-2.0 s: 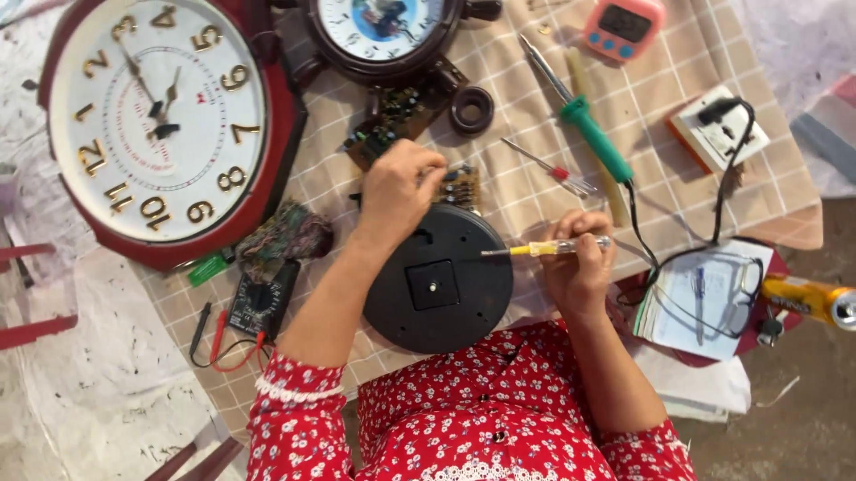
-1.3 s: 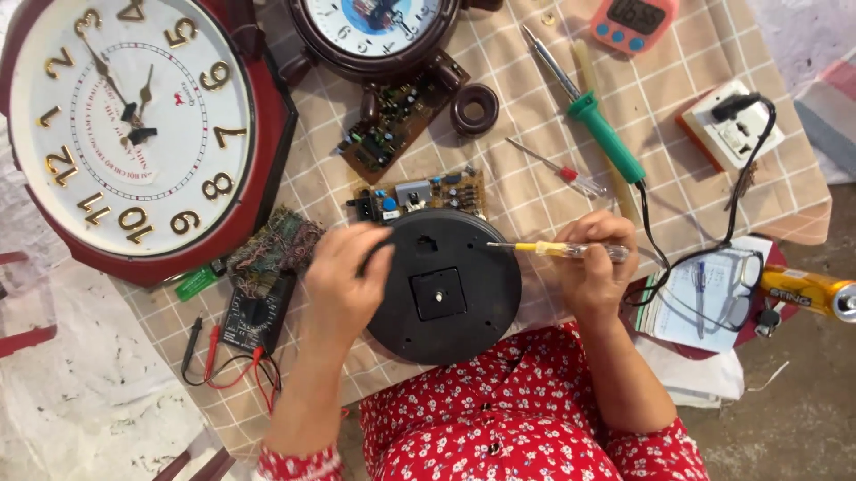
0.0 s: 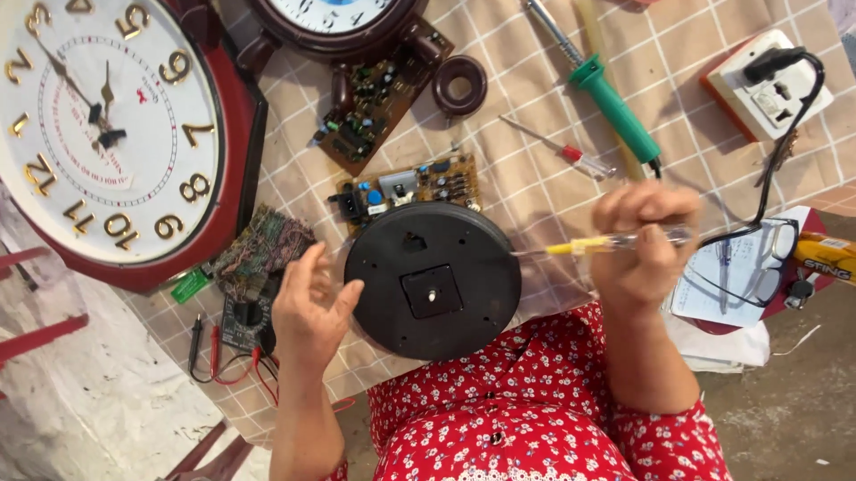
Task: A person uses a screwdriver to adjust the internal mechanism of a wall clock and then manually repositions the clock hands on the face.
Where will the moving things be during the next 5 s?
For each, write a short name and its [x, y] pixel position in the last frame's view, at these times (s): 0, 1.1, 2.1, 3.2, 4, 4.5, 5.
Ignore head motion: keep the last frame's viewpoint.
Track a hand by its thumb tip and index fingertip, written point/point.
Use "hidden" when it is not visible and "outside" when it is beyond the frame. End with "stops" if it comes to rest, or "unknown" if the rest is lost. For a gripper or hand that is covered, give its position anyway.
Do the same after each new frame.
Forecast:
round black clock back plate: [432, 281] [395, 257] [416, 270] [404, 266] [398, 260] stops
yellow screwdriver with clear handle: [602, 244] hidden [494, 329] [523, 320] [492, 317] [487, 319] [476, 305]
left hand: [361, 280]/[323, 249] [323, 301]/[312, 268] [381, 358]/[366, 297] [369, 333]/[352, 286] [347, 312]/[336, 278] stops
right hand: [651, 230]/[653, 216] [458, 140]/[458, 132] [532, 402]/[540, 357] [547, 358]/[554, 335] [498, 329]/[491, 338] [493, 338]/[490, 338] [501, 321]/[492, 335]

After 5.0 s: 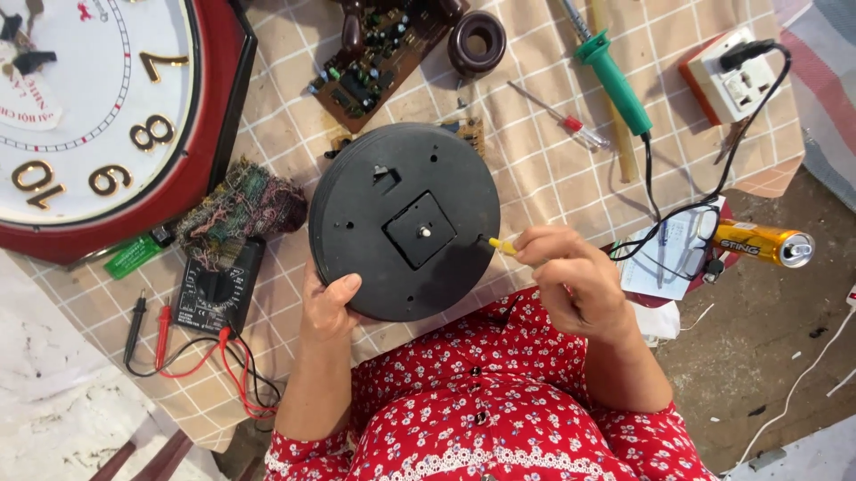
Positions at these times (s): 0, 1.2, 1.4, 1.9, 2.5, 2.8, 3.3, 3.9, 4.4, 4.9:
round black clock back plate: [405, 222] [364, 221] [360, 223] [356, 224] [352, 226] [351, 225] [351, 226] [356, 223] [354, 224] [364, 225]
yellow screwdriver with clear handle: [515, 251] hidden hidden hidden [456, 245] [455, 247] [463, 242] [464, 246] [471, 238] [513, 224]
small silver screw: hidden hidden [448, 229] [436, 230] [404, 240] [403, 238] [412, 238] [411, 234] [418, 234] [449, 234]
left hand: [357, 266]/[350, 232] [318, 270]/[296, 235] [322, 269]/[298, 233] [317, 269]/[293, 241] [316, 272]/[292, 251] [318, 275]/[295, 252] [316, 273]/[292, 250] [319, 272]/[296, 246] [315, 269]/[295, 243] [324, 275]/[304, 246]
right hand: [539, 267]/[533, 279] [481, 121]/[475, 120] [465, 232]/[459, 234] [448, 223]/[436, 214] [477, 257]/[474, 263] [491, 260]/[464, 262] [467, 259]/[483, 233] [461, 270]/[493, 236] [462, 255]/[484, 240] [496, 232]/[487, 223]

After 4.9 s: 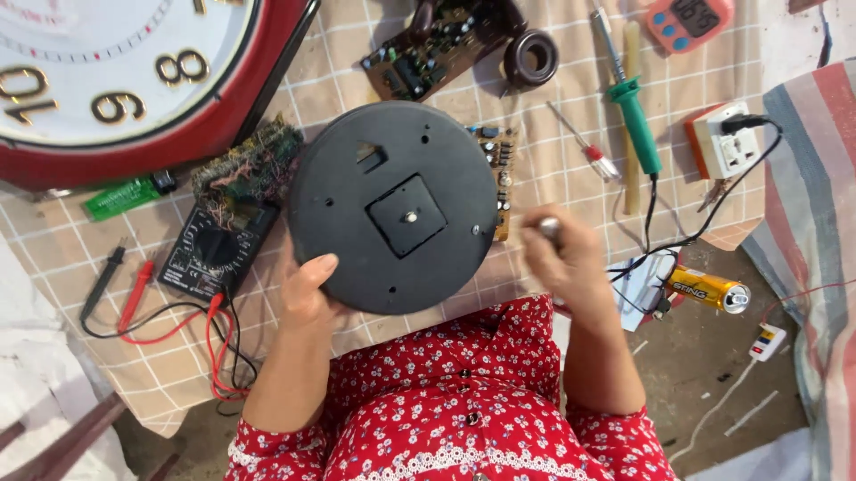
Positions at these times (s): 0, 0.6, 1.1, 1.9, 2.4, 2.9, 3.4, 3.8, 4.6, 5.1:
round black clock back plate: [393, 207] [491, 239] [451, 201] [503, 230] [510, 239] [462, 215] [466, 201] [469, 203] [448, 204] [446, 209]
yellow screwdriver with clear handle: [546, 228] [521, 238] [513, 202] [611, 231] [631, 234] [716, 263] [550, 274] [528, 268] [510, 272] [510, 286]
left hand: [345, 250]/[327, 217] [466, 354]/[498, 327] [449, 310]/[460, 270] [521, 332]/[539, 326] [435, 286]/[371, 219] [417, 290]/[422, 234] [429, 273]/[419, 216] [425, 271]/[410, 210] [399, 282]/[400, 242] [391, 282]/[391, 234]
right hand: [528, 234]/[521, 224] [520, 190]/[496, 189] [515, 148]/[495, 139] [613, 194]/[564, 158] [617, 237]/[581, 199] [745, 269]/[692, 238] [590, 312]/[564, 289] [549, 302]/[541, 281] [545, 326]/[532, 328] [559, 328]/[543, 343]

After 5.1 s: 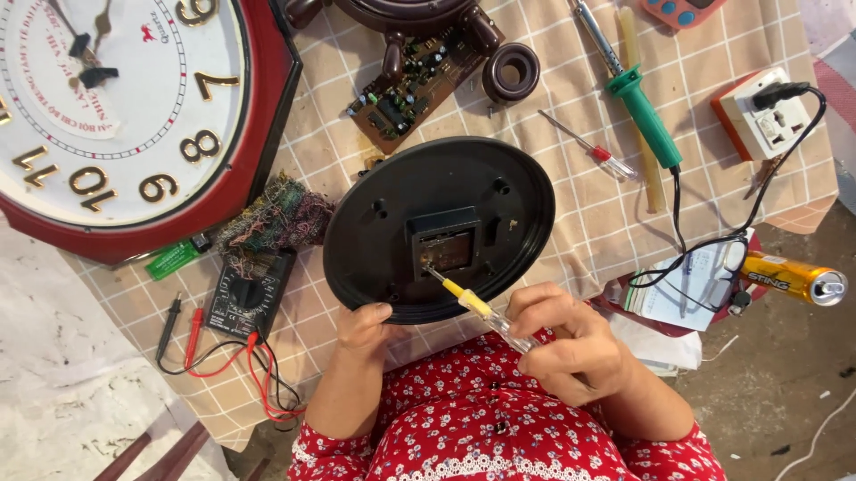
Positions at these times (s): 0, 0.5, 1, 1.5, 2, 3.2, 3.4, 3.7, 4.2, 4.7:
round black clock back plate: [440, 230] [438, 226] [425, 217] [447, 223] [453, 224] [469, 244] [469, 241] [460, 230] [465, 232] [461, 225]
yellow screwdriver with clear handle: [484, 311] [488, 283] [486, 271] [476, 294] [534, 271] [561, 306] [531, 298] [491, 284] [526, 275] [537, 256]
left hand: [393, 307]/[389, 261] [401, 300]/[388, 243] [383, 292]/[385, 239] [407, 296]/[399, 253] [401, 295]/[400, 244] [402, 304]/[407, 253] [402, 302]/[410, 257] [400, 295]/[402, 259] [408, 297]/[393, 245] [396, 284]/[395, 243]
right hand: [537, 352]/[520, 369] [536, 293]/[539, 268] [529, 297]/[512, 275] [513, 336]/[499, 339] [576, 316]/[574, 303] [603, 359]/[590, 348] [549, 344]/[541, 340] [479, 358]/[490, 348] [546, 344]/[540, 315] [581, 293]/[578, 279]

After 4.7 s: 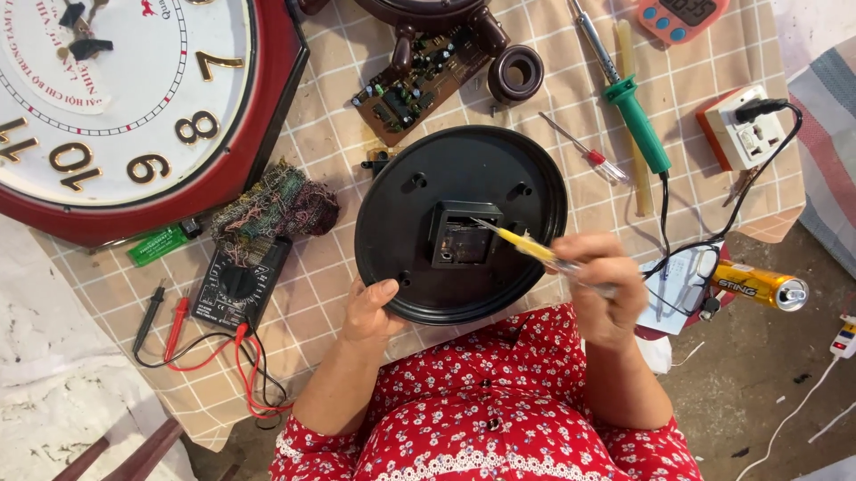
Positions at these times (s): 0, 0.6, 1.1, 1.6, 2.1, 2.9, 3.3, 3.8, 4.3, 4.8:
round black clock back plate: [461, 224] [376, 197] [347, 183] [366, 187] [170, 140] [258, 115] stops
yellow screwdriver with clear handle: [543, 254] [504, 275] [534, 249] [564, 224] [594, 198] [566, 205] [562, 196] [563, 197] [562, 195] [569, 187]
left hand: [400, 279]/[401, 238] [323, 261]/[319, 207] [304, 254]/[293, 203] [314, 258]/[318, 216] [106, 235]/[120, 192] [164, 158]/[132, 130] [88, 103]/[71, 40] [159, 119]/[102, 41] [188, 34]/outside [164, 12]/outside
right hand: [588, 290]/[583, 277] [595, 250]/[583, 243] [451, 329]/[442, 320] [509, 324]/[493, 300] [598, 173]/[588, 172] [568, 184]/[570, 167] [559, 179]/[563, 163] stops

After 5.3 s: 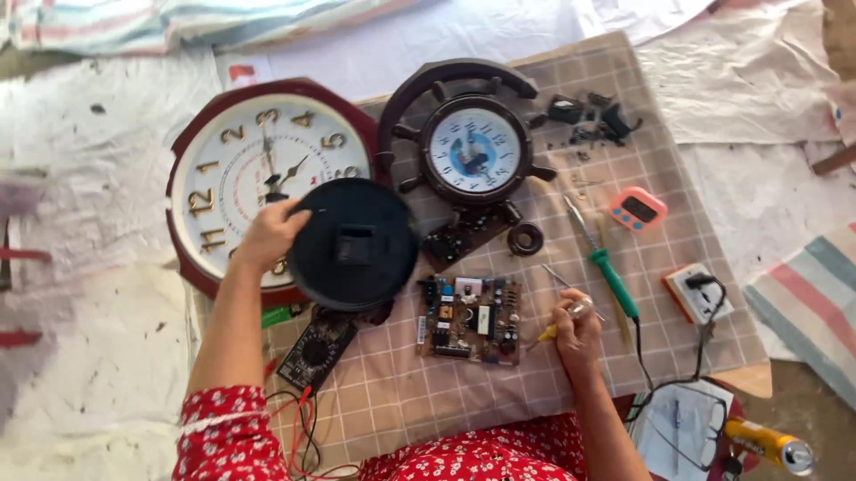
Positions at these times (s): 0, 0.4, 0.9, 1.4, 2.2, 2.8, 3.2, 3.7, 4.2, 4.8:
round black clock back plate: [353, 244] [442, 146] [495, 137] stops
yellow screwdriver with clear handle: [560, 325] [559, 318] [563, 294] [555, 293] [533, 282] [533, 282] [533, 282] hidden hidden hidden
large red-framed wall clock: [274, 184] [274, 184] [274, 184] [316, 163] [273, 187] [222, 217] [135, 295] [349, 269] [477, 322] [475, 314]
tangled bundle of wires: [372, 314] [372, 314] [372, 314] [372, 314] [372, 314] [372, 314] [366, 305] [364, 260] [362, 215] [362, 215]
left hand: [312, 212]/[314, 208] [389, 138]/[384, 136] [402, 149]/[393, 135] [222, 226]/[204, 219] [191, 245]/[189, 238] [102, 248]/[80, 236] outside/[5, 380] [212, 453]/[207, 412] [372, 391]/[358, 367] [489, 336]/[492, 320]
right hand: [562, 307]/[564, 293] [566, 309]/[571, 291] [551, 292]/[565, 278] [573, 304]/[585, 283] [550, 294]/[546, 282] [555, 294]/[551, 286] [393, 314]/[375, 298] [322, 323]/[315, 313] [606, 325]/[610, 305] [588, 308]/[598, 281]

